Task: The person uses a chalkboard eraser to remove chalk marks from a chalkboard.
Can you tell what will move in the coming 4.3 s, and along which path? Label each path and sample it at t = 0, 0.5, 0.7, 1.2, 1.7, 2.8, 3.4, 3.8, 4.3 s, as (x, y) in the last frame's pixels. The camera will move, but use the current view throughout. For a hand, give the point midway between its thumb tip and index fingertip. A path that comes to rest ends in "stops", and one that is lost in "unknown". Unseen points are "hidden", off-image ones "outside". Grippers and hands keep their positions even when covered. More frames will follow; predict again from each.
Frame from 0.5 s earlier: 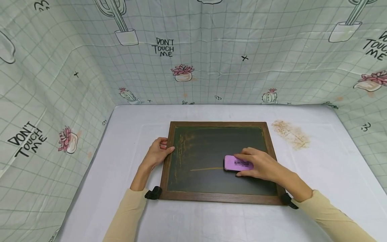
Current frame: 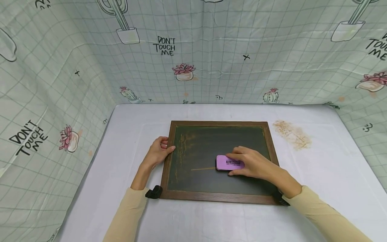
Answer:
purple chalkboard eraser: (230, 163) (224, 163) (222, 164) (214, 164) (207, 166) (202, 169) (211, 169) (220, 168) (231, 168)
right hand: (228, 165) (222, 166) (220, 165) (213, 166) (206, 168) (201, 170) (211, 170) (219, 170) (230, 169)

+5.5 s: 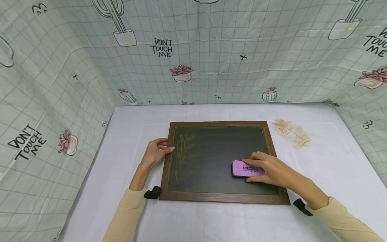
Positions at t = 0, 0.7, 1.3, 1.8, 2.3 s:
purple chalkboard eraser: (247, 169) (256, 156) (268, 143) (278, 135) (286, 129)
right hand: (245, 170) (256, 158) (265, 146) (276, 136) (284, 131)

